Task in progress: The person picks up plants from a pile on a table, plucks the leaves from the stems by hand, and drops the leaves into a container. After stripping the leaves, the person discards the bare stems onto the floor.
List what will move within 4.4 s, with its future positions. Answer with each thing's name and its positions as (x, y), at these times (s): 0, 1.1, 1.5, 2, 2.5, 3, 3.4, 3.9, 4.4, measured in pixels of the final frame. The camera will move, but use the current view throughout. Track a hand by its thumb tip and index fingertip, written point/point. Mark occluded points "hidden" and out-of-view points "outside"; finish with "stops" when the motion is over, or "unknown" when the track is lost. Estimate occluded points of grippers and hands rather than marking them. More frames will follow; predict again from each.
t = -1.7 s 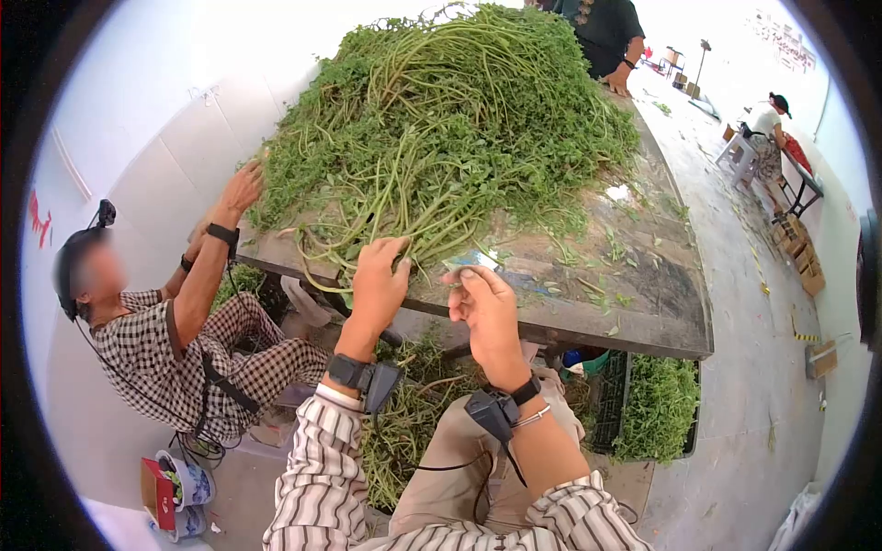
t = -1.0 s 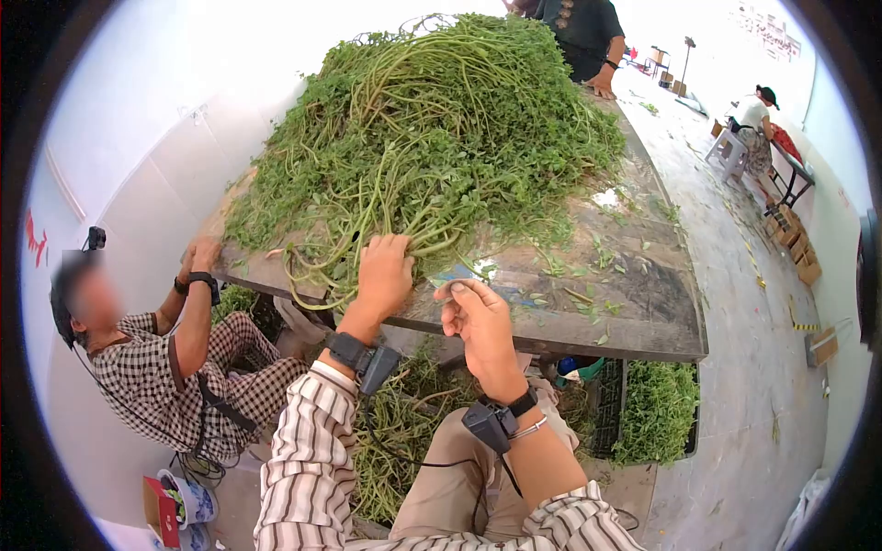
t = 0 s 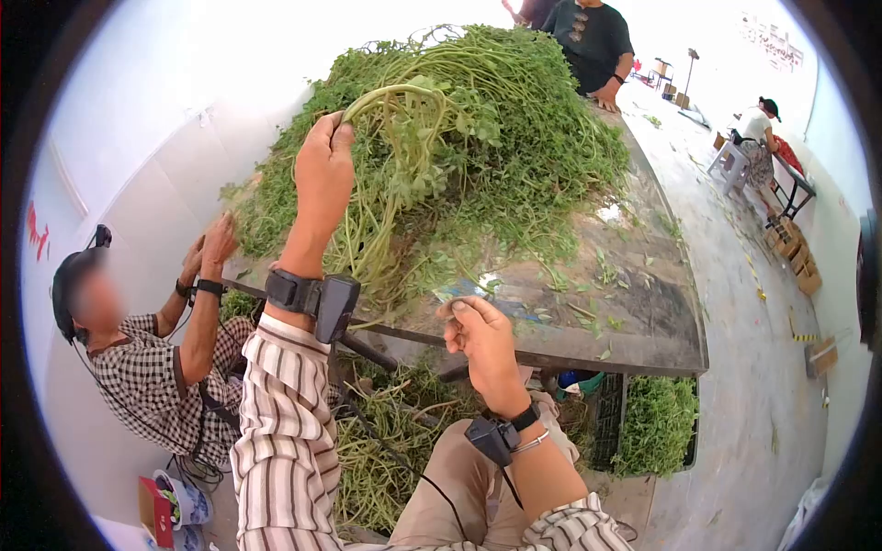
bunch of long green plant stems: (402, 103) (459, 153) (439, 76) (455, 151) (413, 225) (424, 273) (421, 278) (412, 272) (419, 277)
left hand: (345, 123)/(345, 116) (423, 174)/(412, 181) (398, 60)/(405, 77) (397, 183)/(405, 195) (370, 271)/(382, 283) (384, 317)/(388, 317) (379, 319)/(383, 318) (375, 318)/(381, 329) (398, 328)/(400, 315)
right hand: (459, 303)/(447, 308) (453, 307)/(439, 315) (456, 307)/(441, 316) (460, 310)/(448, 316) (470, 296)/(462, 291) (452, 306)/(457, 286) (467, 302)/(465, 286) (467, 307)/(465, 290) (415, 339)/(416, 321)

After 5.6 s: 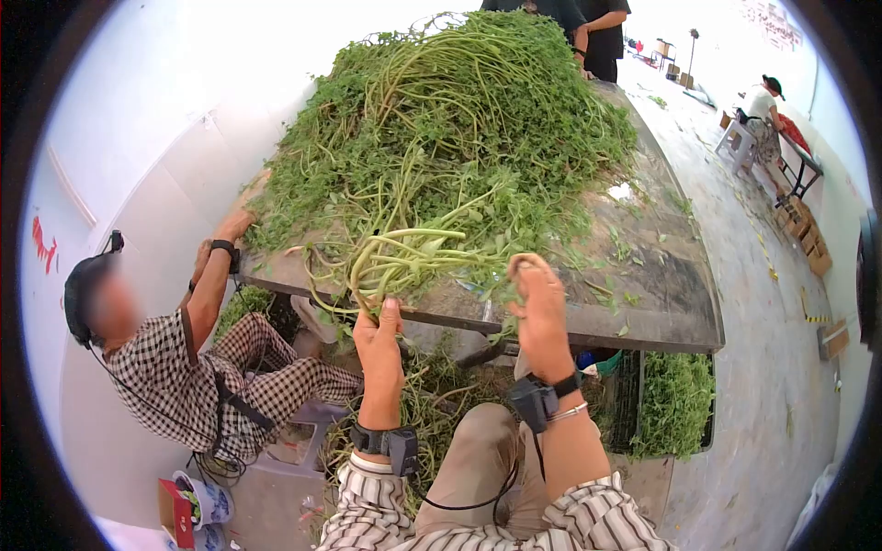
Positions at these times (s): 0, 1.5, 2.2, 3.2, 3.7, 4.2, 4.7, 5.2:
bunch of long green plant stems: (409, 249) (403, 265) (406, 261) (398, 269) (408, 275) (396, 284) (381, 303) (372, 313)
left hand: (389, 295)/(393, 304) (386, 310)/(388, 313) (384, 310)/(387, 309) (382, 320)/(384, 316) (384, 325)/(387, 322) (377, 320)/(354, 303) (392, 303)/(407, 303) (365, 310)/(376, 305)
right hand: (524, 267)/(512, 270) (453, 292)/(456, 279) (483, 282)/(488, 266) (477, 283)/(479, 273) (459, 293)/(458, 270) (442, 292)/(440, 277) (428, 312)/(425, 299) (435, 325)/(434, 312)

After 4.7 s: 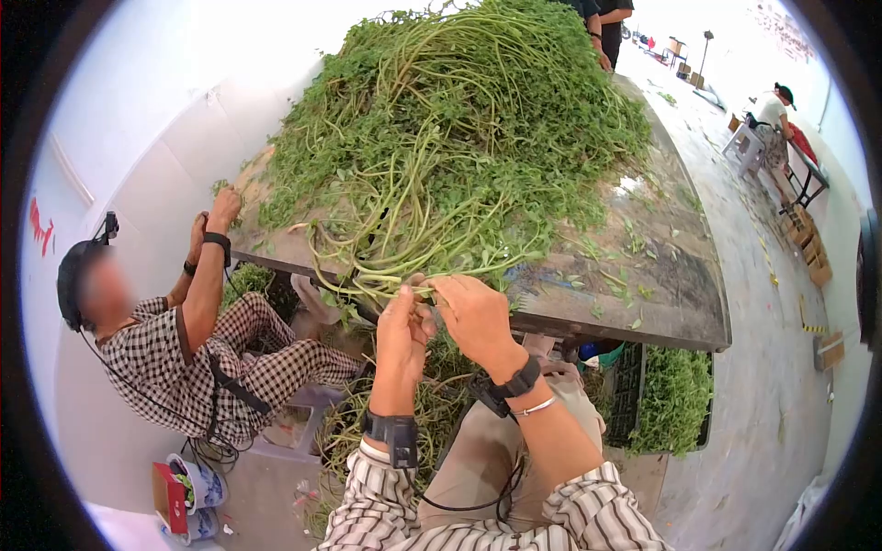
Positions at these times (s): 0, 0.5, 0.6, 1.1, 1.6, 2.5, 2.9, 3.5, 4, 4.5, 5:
bunch of long green plant stems: (393, 285) (383, 296) (381, 299) (381, 311) (397, 313) (392, 297) (391, 306) (376, 306) (375, 313) (368, 316) (369, 324)
large handful of green leaves: hidden hidden hidden (464, 354) (476, 335) (464, 337) (459, 338) (473, 311) (464, 333) (469, 329) (467, 337)
left hand: (404, 286)/(418, 287) (375, 293)/(387, 288) (372, 295)/(384, 291) (384, 314)/(397, 313) (409, 305)/(424, 306) (423, 273)/(432, 271) (426, 278)/(432, 274) (396, 276)/(405, 276) (408, 280)/(415, 282) (396, 282)/(404, 283) (402, 291)/(410, 290)
right hand: (443, 296)/(440, 283) (450, 310)/(448, 297) (451, 310)/(449, 296) (471, 297)/(467, 288) (491, 284)/(491, 270) (460, 285)/(455, 266) (455, 289)/(451, 273) (496, 263)/(494, 249) (478, 277)/(475, 263) (478, 281)/(474, 263) (471, 287)/(466, 271)

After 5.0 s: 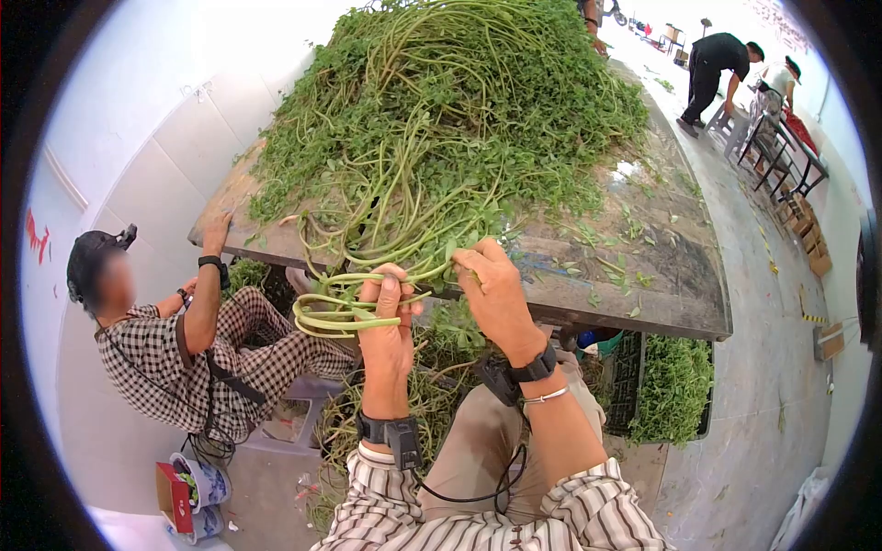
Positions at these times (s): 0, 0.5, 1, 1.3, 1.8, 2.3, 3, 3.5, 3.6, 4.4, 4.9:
bunch of long green plant stems: (356, 311) (358, 311) (368, 303) (367, 297) (365, 305) (360, 298) (372, 299) (345, 318) (344, 321) (329, 341) (329, 353)
large handful of green leaves: (456, 324) (478, 284) (474, 272) (471, 267) (472, 269) (448, 323) (453, 336) (476, 291) (470, 288) (533, 245) (721, 365)
left hand: (388, 277)/(397, 276) (395, 290)/(404, 296) (403, 296)/(407, 295) (380, 276)/(403, 285) (387, 280)/(397, 299) (400, 275)/(402, 272) (413, 278)/(410, 271) (368, 293)/(368, 287) (365, 299)/(365, 292) (334, 322)/(338, 308) (307, 336)/(316, 319)
right hand: (460, 272)/(454, 256) (503, 235)/(499, 229) (505, 233)/(502, 229) (505, 234)/(503, 230) (505, 230)/(501, 228) (433, 281)/(434, 264) (443, 282)/(443, 266) (503, 247)/(503, 239) (498, 251)/(498, 236) (571, 232)/(566, 226) (756, 364)/(754, 356)

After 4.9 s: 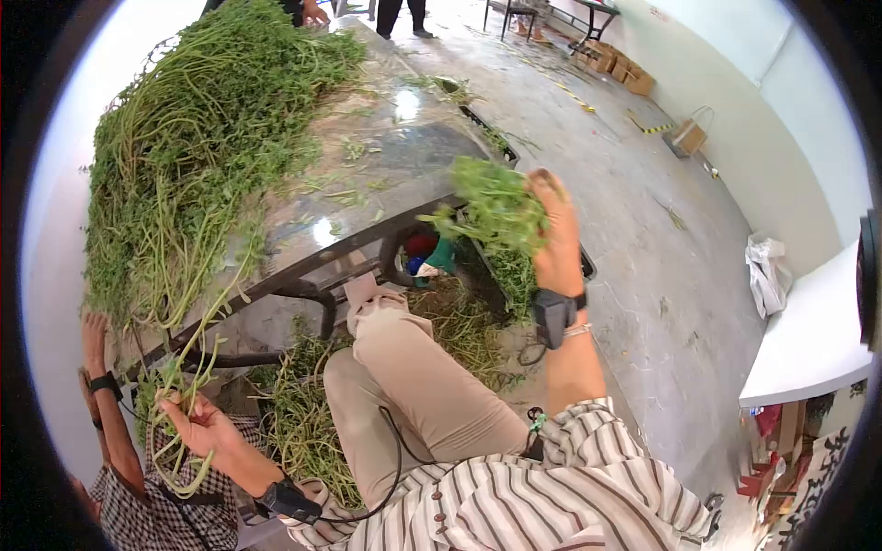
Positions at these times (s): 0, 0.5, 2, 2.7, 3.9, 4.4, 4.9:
bunch of long green plant stems: (182, 410) (186, 412) (174, 451) (189, 474) (278, 459) (281, 448) hidden
large handful of green leaves: (496, 207) (560, 255) hidden hidden hidden hidden hidden
left hand: (159, 407)/(161, 391) (163, 410)/(166, 397) (158, 447)/(154, 432) (180, 454)/(183, 448) (268, 483)/(271, 481) (282, 471)/(287, 468) (266, 412)/(265, 407)
right hand: (537, 181)/(534, 176) (592, 228)/(591, 229) (241, 359)/(232, 348) (254, 382)/(258, 378) (246, 279)/(243, 291) (243, 281)/(237, 289) (238, 296)/(234, 306)

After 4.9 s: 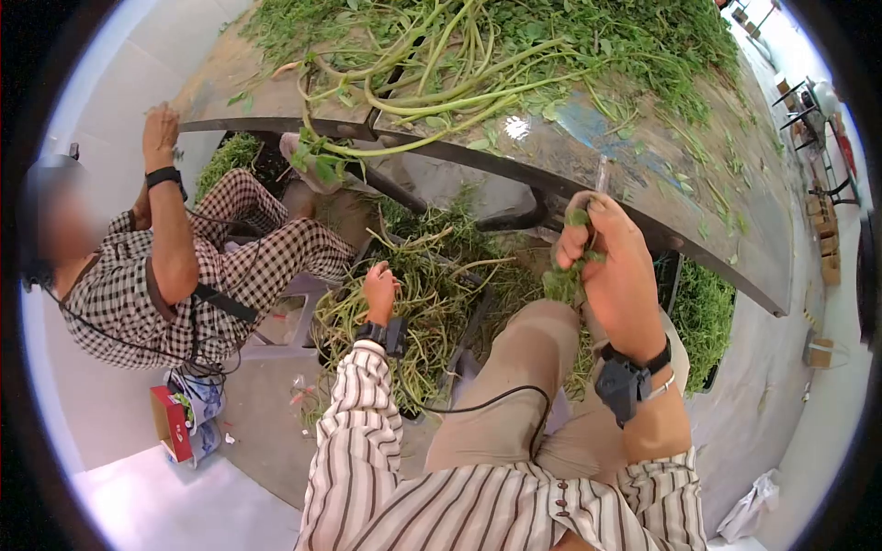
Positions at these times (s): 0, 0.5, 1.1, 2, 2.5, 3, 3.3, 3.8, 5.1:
small handful of green leaves: (568, 264) (555, 263) (529, 289) (539, 296) (544, 300) (552, 288) (562, 285) (562, 284) (561, 272)
short thin plant sprig: hidden (398, 250) (372, 281) (463, 287) (428, 281) hidden hidden hidden hidden
long branching leafy stalk: (448, 107) (448, 107) (448, 107) (448, 107) (448, 107) (448, 107) (459, 91) (470, 10) hidden
left hand: (387, 269)/(385, 260) (397, 262)/(397, 251) (363, 301)/(369, 286) (464, 308)/(464, 289) (403, 299)/(400, 281) (386, 172)/(395, 95) (399, 127)/(413, 81) outside unknown
right hand: (598, 208)/(574, 208) (578, 209)/(556, 215) (536, 229)/(515, 235) (477, 316)/(486, 312) (549, 236)/(534, 247) (573, 213)/(560, 223) (579, 212)/(567, 222) (577, 213)/(562, 225) (578, 202)/(563, 213)

